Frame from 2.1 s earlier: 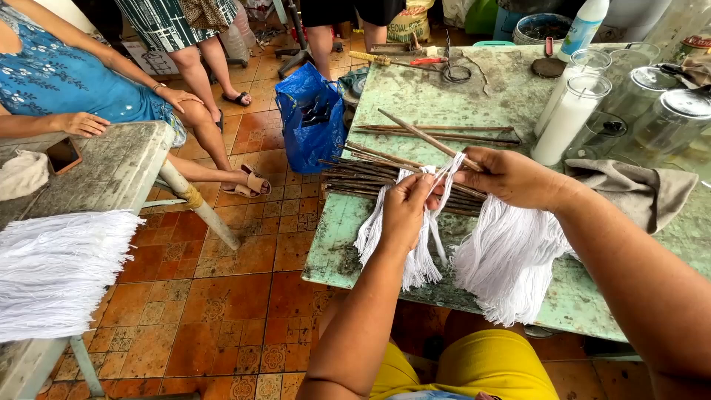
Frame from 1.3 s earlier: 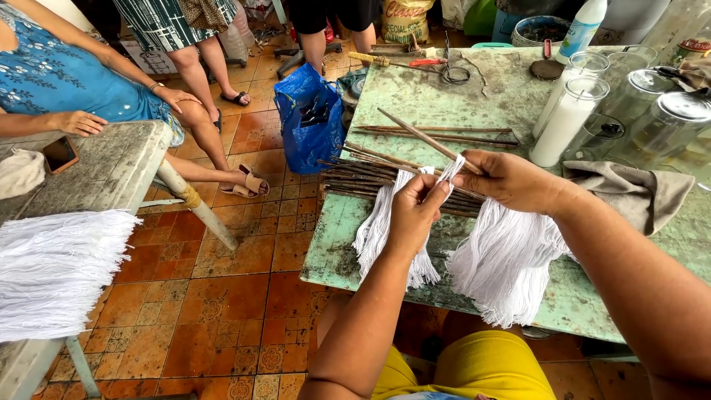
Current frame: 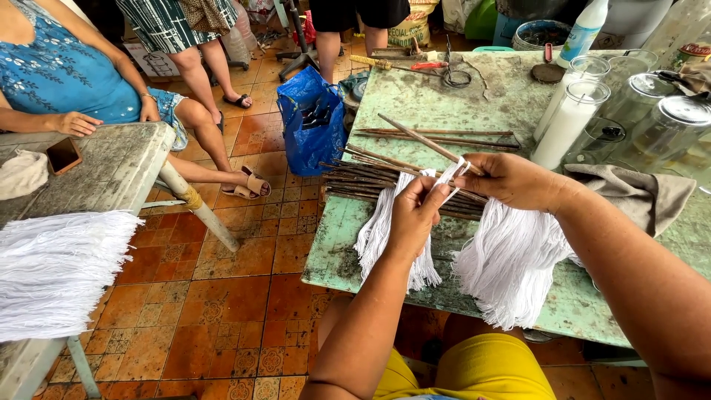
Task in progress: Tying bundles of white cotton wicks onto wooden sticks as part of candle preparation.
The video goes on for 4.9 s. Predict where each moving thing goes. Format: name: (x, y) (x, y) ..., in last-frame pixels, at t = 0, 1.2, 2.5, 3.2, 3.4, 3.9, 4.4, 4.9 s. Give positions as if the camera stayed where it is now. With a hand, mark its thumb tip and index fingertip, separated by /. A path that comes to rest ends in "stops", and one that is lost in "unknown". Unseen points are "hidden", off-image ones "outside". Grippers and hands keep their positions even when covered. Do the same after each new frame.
pointed wooden stick: (472, 169) (550, 205) (466, 181) (471, 183) (469, 174) stops
large bundle of white cotton wicks: (511, 260) (518, 241) (464, 231) (474, 239) (481, 235) (494, 247) (500, 244) (507, 244)
small bunch of white cotton wicks: (447, 183) hidden (422, 186) (436, 192) (438, 189) (442, 197) (448, 195) (451, 195)
left hand: (445, 186)/(442, 192) (406, 165)/(440, 175) (456, 186)/(450, 186) (440, 199)/(449, 187) (430, 205)/(441, 191) (431, 193)/(446, 202) (442, 201)/(448, 203) (444, 206)/(448, 203)
right hand: (448, 182)/(469, 191) (436, 192)/(454, 176) (451, 198)/(448, 160) (470, 201)/(478, 175) (482, 197)/(484, 170) (495, 203)/(472, 169) (504, 201)/(474, 165) (507, 200)/(476, 162)

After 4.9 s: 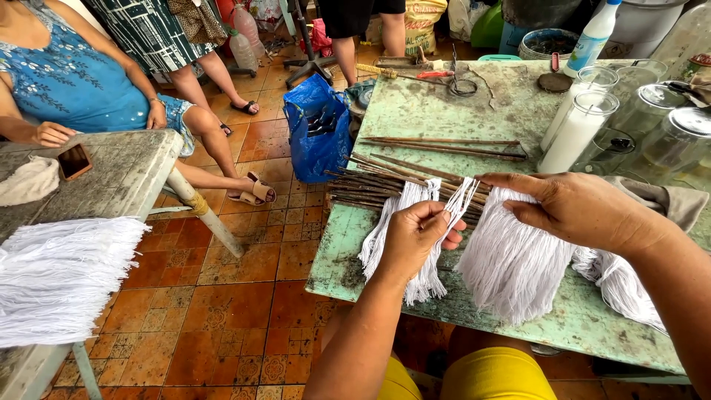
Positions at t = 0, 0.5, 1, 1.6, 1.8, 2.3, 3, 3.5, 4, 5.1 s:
small bunch of white cotton wicks: (457, 206) (457, 205) (457, 205) (456, 206) (457, 206) (458, 206) (458, 205) (430, 198) (441, 197) (450, 196)
left hand: (450, 217)/(454, 214) (451, 219)/(451, 217) (447, 215)/(449, 220) (447, 217)/(450, 222) (447, 217)/(449, 221) (451, 220)/(452, 219) (460, 222)/(455, 218) (432, 199)/(446, 200) (473, 219)/(468, 201) (484, 217)/(481, 211)
right hand: (513, 211)/(483, 173) (514, 211)/(483, 173) (513, 212)/(482, 174) (512, 212)/(481, 176) (512, 212)/(480, 175) (513, 213)/(479, 176) (511, 214)/(478, 175) (507, 213)/(477, 176) (500, 214)/(487, 185) (495, 214)/(502, 202)

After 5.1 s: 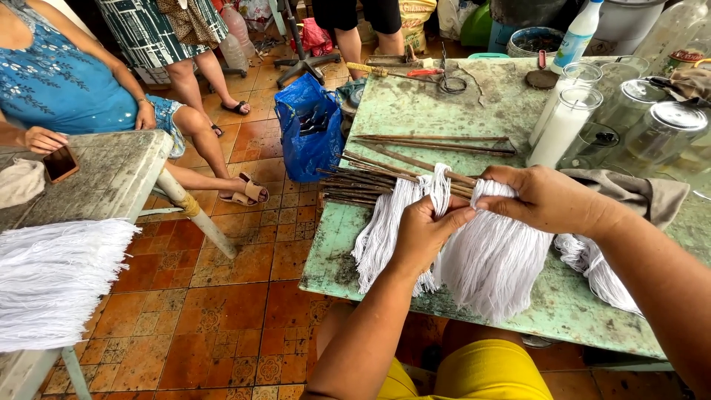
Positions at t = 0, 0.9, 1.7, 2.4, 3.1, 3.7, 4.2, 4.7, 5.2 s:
small bunch of white cotton wicks: (440, 192) (428, 179) (434, 177) (434, 179) (438, 186) (438, 188) (430, 182) (437, 187) (438, 181)
left hand: (473, 212)/(471, 207) (441, 182)/(446, 181) (445, 191)/(443, 186) (446, 194)/(445, 190) (474, 205)/(472, 195) (471, 207)/(469, 195) (438, 185)/(430, 190) (470, 201)/(467, 193) (459, 191)/(454, 188)
right hand: (484, 209)/(491, 198) (480, 200)/(491, 197) (490, 198)/(496, 197) (487, 196)/(492, 199) (485, 200)/(473, 193) (482, 201)/(473, 194) (483, 200)/(478, 195) stops

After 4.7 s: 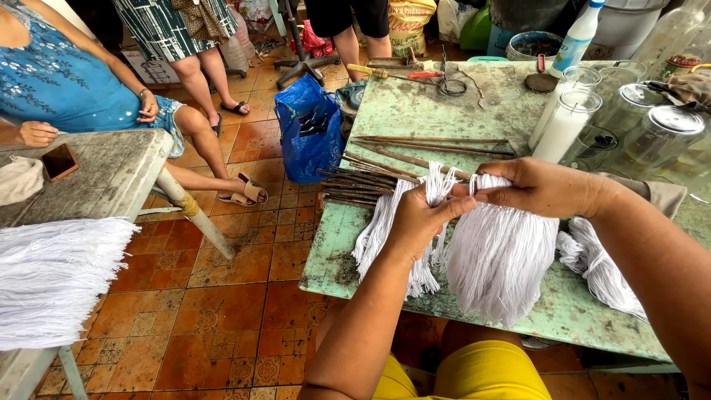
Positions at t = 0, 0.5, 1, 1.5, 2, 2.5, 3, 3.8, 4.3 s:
pointed wooden stick: (475, 179) (475, 175) (477, 174) (478, 175) (463, 174) (455, 180) (457, 182) (453, 204) (465, 218)
large bundle of white cotton wicks: (501, 249) (504, 248) (506, 246) (502, 247) (485, 251) (475, 249) (489, 255) (476, 273) (480, 276)
small bunch of white cotton wicks: (438, 188) (438, 182) (425, 176) (429, 182) (417, 180) (427, 182) (391, 188) (413, 203) (418, 204)
left hand: (471, 202)/(467, 194) (459, 192)/(454, 189) (430, 177)/(423, 186) (461, 194)/(459, 190) (434, 188)/(431, 183) (457, 197)/(455, 193) (403, 205)/(377, 179) (429, 208)/(444, 189) (414, 196)/(427, 199)
right hand: (482, 200)/(477, 193) (482, 197)/(481, 194) (484, 195)/(486, 192) (482, 195)/(481, 189) (473, 199)/(446, 148) (454, 198)/(458, 193) (475, 202)/(447, 177) (454, 237)/(447, 224) (460, 236)/(456, 213)

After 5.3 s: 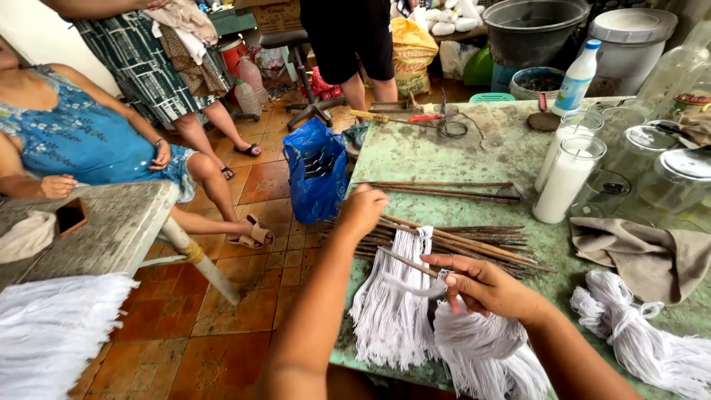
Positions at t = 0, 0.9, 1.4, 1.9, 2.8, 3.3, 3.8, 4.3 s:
pointed wooden stick: (472, 289) (485, 269) (475, 270) (471, 277) (477, 286) (474, 288) (473, 287) (485, 273)
large bundle of white cotton wicks: (487, 347) (500, 309) (498, 338) (495, 344) (497, 348) (497, 351) stops
small bunch of white cotton wicks: (422, 288) (446, 257) (435, 281) (430, 289) (451, 285) (449, 283) (437, 287) (444, 294)
long brown wooden stick: (438, 183) (391, 142) (244, 228) (287, 244) (314, 255) (323, 259) (410, 281) (443, 279)
left hand: (386, 203)/(388, 200) (412, 137)/(415, 124) (263, 226)/(258, 214) (296, 235)/(295, 224) (326, 250)/(328, 242) (329, 253)/(330, 247) (398, 279)/(398, 273) (404, 324)/(379, 274)
right hand: (448, 279)/(424, 260) (485, 265)/(458, 256) (473, 263)/(444, 257) (464, 269)/(442, 266) (468, 273)/(440, 260) (463, 286)/(437, 256) (454, 278)/(432, 262) (471, 263)/(452, 285)

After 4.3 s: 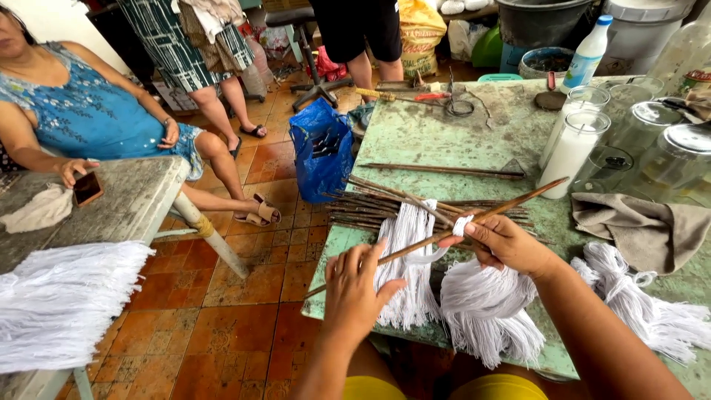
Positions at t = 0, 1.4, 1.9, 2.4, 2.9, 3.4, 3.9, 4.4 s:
pointed wooden stick: (478, 237) (541, 303) (552, 285) (507, 251) (430, 228) (455, 220) (460, 227) (459, 221)
large bundle of white cotton wicks: (489, 306) (500, 320) (504, 315) (484, 292) (441, 255) (476, 284) (499, 302) (496, 297)
small bunch of white cotton wicks: (439, 247) (416, 231) stops
long brown wooden stick: (439, 237) (446, 201) stops
left hand: (403, 281)/(382, 238) (406, 194)/(417, 190) (397, 188)/(402, 166) (356, 221)/(383, 229) (397, 218)/(434, 196) (463, 246)/(451, 227) (443, 237)/(447, 236) (431, 233)/(453, 235)
right hand: (465, 227)/(448, 248) (440, 308)/(409, 300) (447, 277)/(423, 265) (437, 253)/(433, 221) (477, 256)/(453, 225) (466, 241)/(471, 219) (469, 247)/(462, 241) (470, 245)/(455, 225)

